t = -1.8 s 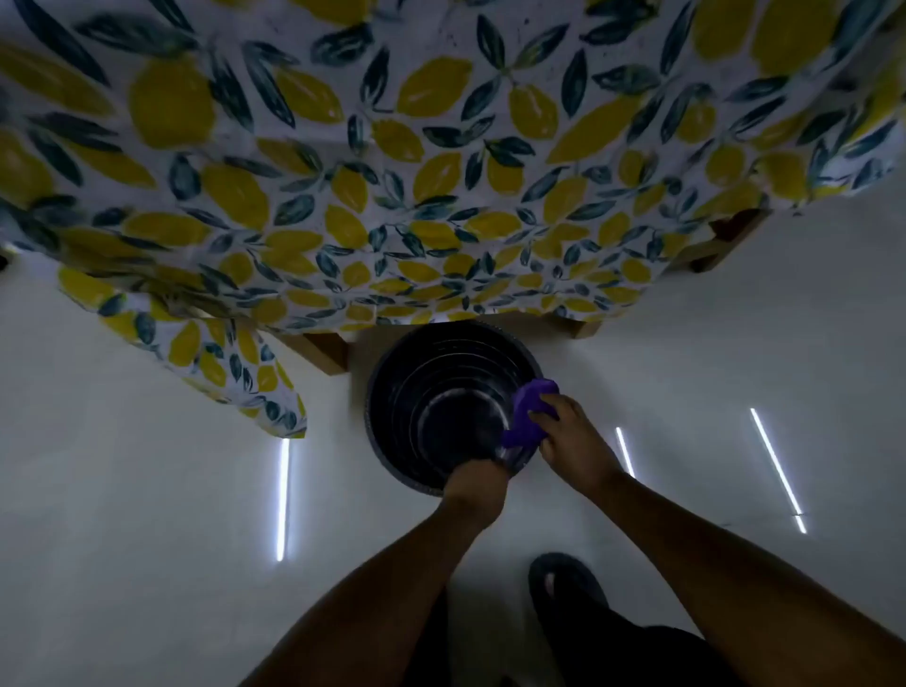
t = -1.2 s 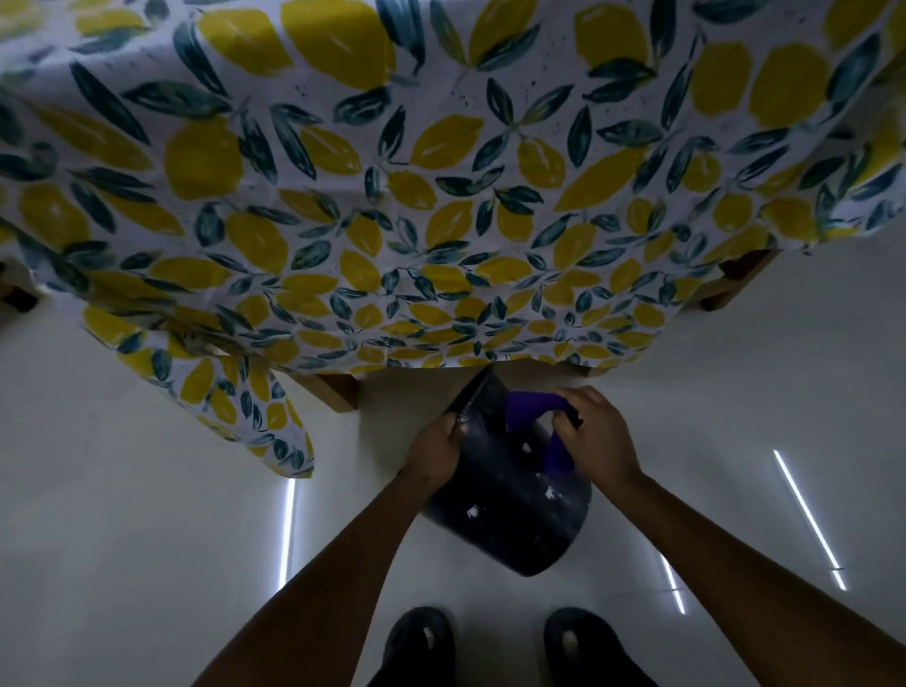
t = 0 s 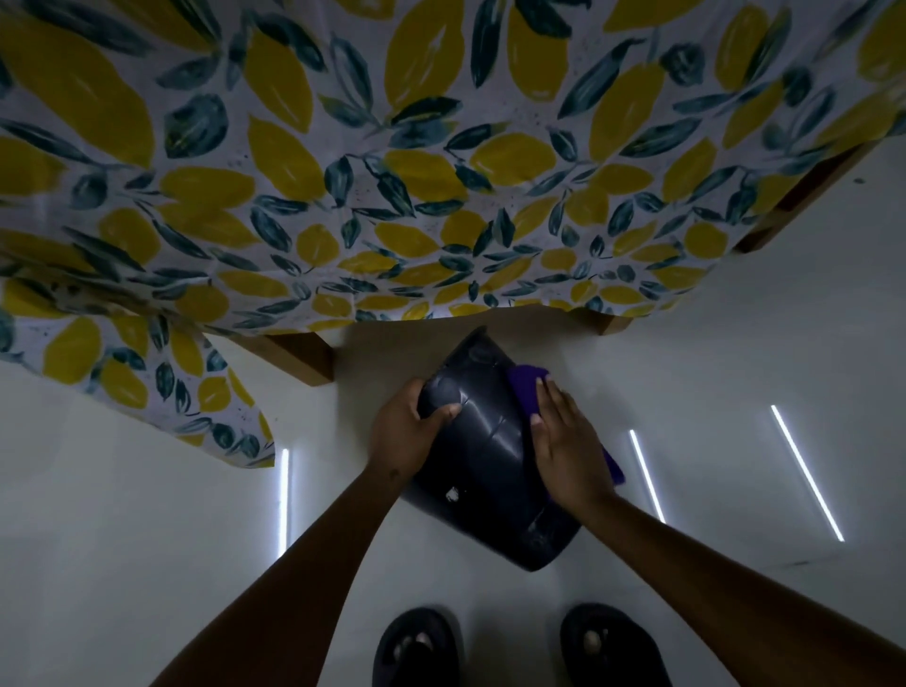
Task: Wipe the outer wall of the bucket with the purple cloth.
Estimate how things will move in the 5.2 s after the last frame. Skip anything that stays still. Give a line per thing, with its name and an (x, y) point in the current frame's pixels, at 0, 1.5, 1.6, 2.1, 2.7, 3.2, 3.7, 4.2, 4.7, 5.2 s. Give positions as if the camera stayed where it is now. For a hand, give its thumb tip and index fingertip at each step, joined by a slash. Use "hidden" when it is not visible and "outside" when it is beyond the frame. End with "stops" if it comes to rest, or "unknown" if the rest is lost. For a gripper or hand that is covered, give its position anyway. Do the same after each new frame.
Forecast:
black bucket: (490, 453) (489, 473) (482, 478) (486, 477) (496, 449) (496, 452) (487, 470) stops
purple cloth: (549, 411) (522, 423) (539, 467) (542, 474) (527, 419) (532, 427) (543, 458) (524, 447) (531, 456) (518, 460)
left hand: (455, 404)/(439, 391) (461, 439)/(439, 412) (451, 445)/(431, 419) (447, 447)/(431, 424) (461, 458)/(442, 389) (442, 483)/(423, 420) (461, 467)/(435, 405) (448, 471)/(424, 415) (447, 482)/(429, 434) (447, 478)/(426, 414)
right hand: (538, 415)/(544, 378) (516, 416)/(517, 378) (532, 446)/(540, 406) (519, 466)/(527, 420) (510, 407)/(510, 369) (501, 407)/(505, 369) (492, 452)/(494, 408) (474, 436)/(476, 393) (489, 459)/(490, 410) (473, 469)/(477, 421)

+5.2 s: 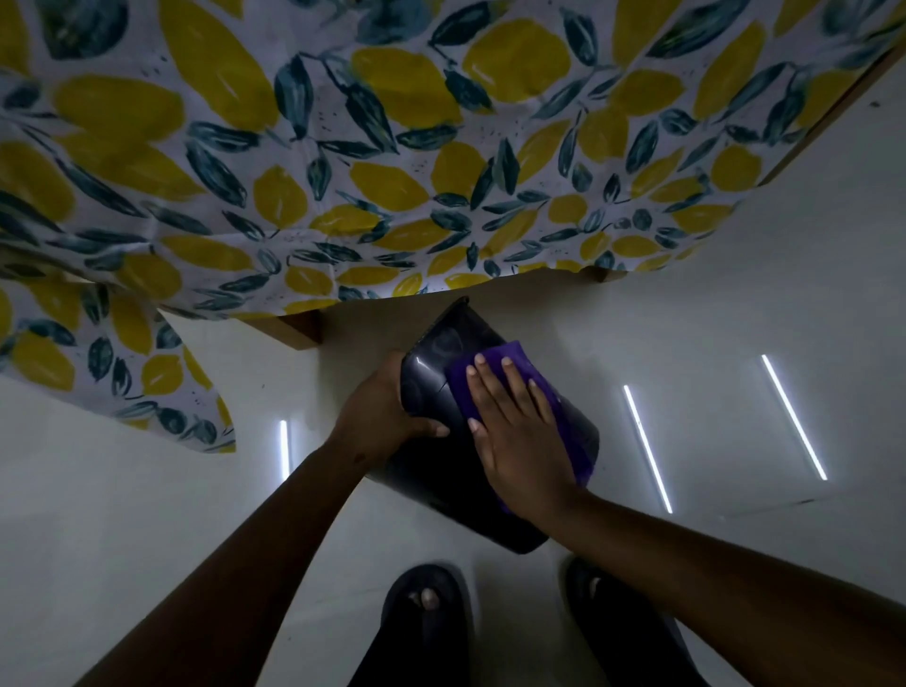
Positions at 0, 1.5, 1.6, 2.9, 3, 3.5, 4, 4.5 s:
black bucket: (484, 429) (488, 394) (480, 406) (500, 397) (500, 392) (496, 410) (498, 399) (490, 433)
purple cloth: (521, 411) (526, 394) (504, 381) (521, 364) (547, 371) (533, 385) (547, 371) (553, 414)
left hand: (446, 433)/(420, 368) (447, 412)/(408, 356) (433, 438)/(398, 385) (459, 380)/(437, 361) (460, 380)/(437, 359) (442, 423)/(421, 393) (443, 422)/(422, 388) (464, 392)/(426, 363)
right hand: (474, 423)/(475, 371) (478, 395)/(481, 346) (468, 367)/(469, 326) (493, 339)/(499, 306) (521, 328)/(530, 306) (508, 341)/(516, 322) (514, 337)/(518, 314) (504, 414)/(504, 367)

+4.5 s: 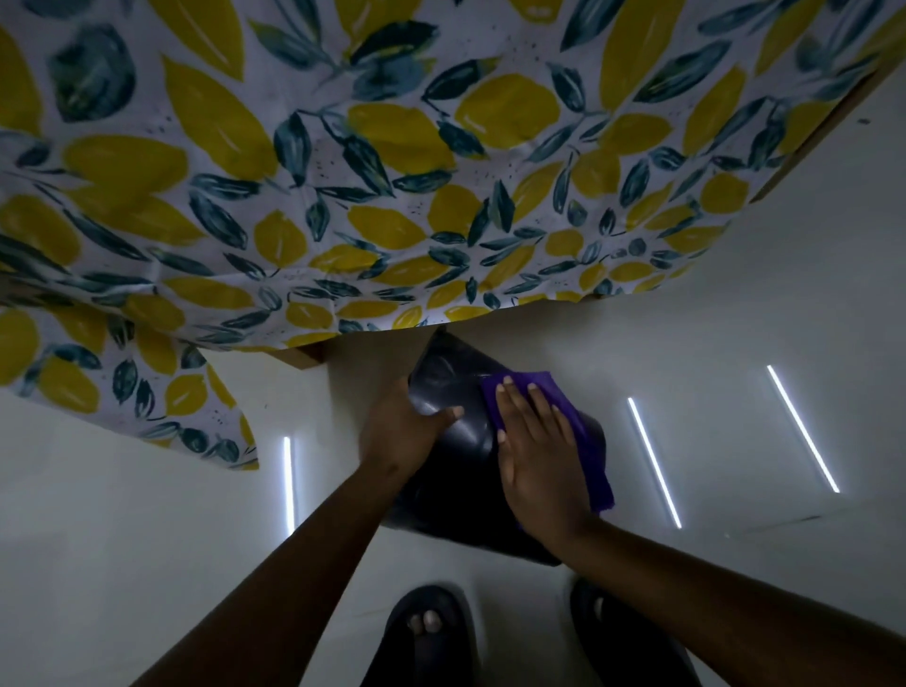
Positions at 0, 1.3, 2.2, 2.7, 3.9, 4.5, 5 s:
black bucket: (490, 453) (491, 444) (490, 461) (488, 474) (492, 453) (502, 437) (493, 454)
purple cloth: (552, 433) (527, 418) (545, 436) (547, 472) (527, 421) (543, 427) (533, 437)
left hand: (463, 412)/(425, 383) (433, 478)/(417, 444) (447, 470)/(416, 413) (446, 482)/(417, 425) (445, 488)/(409, 443) (462, 465)/(431, 408) (452, 470)/(416, 413)
right hand: (503, 433)/(503, 387) (485, 402)/(485, 360) (505, 421)/(505, 382) (532, 403)/(526, 390) (473, 400)/(468, 363) (488, 434)/(487, 381) (514, 372)/(501, 364)

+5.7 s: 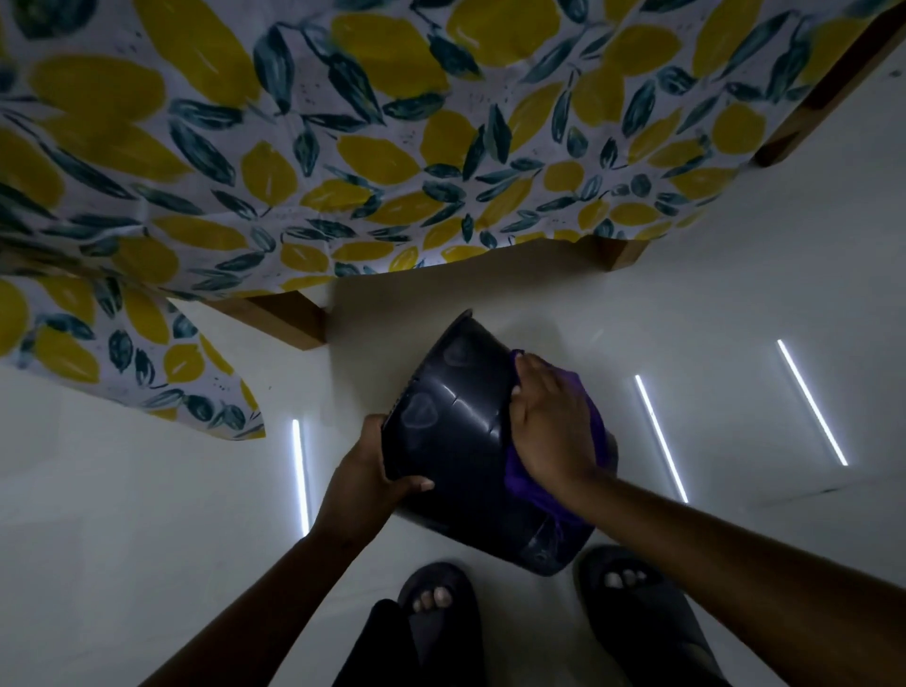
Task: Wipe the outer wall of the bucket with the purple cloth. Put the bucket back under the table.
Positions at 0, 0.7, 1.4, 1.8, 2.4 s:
black bucket: (493, 446) (500, 434) (481, 396) (475, 360) (479, 385)
purple cloth: (555, 442) (541, 408) (574, 384) (658, 270) (581, 361)
left hand: (434, 484)/(403, 427) (462, 411)/(426, 383) (496, 395)/(466, 356) (488, 461)/(493, 433) (464, 511)/(492, 500)
right hand: (521, 389)/(521, 359) (497, 352)/(502, 327) (568, 333)/(560, 317) (678, 255)/(695, 241) (560, 394)/(566, 344)

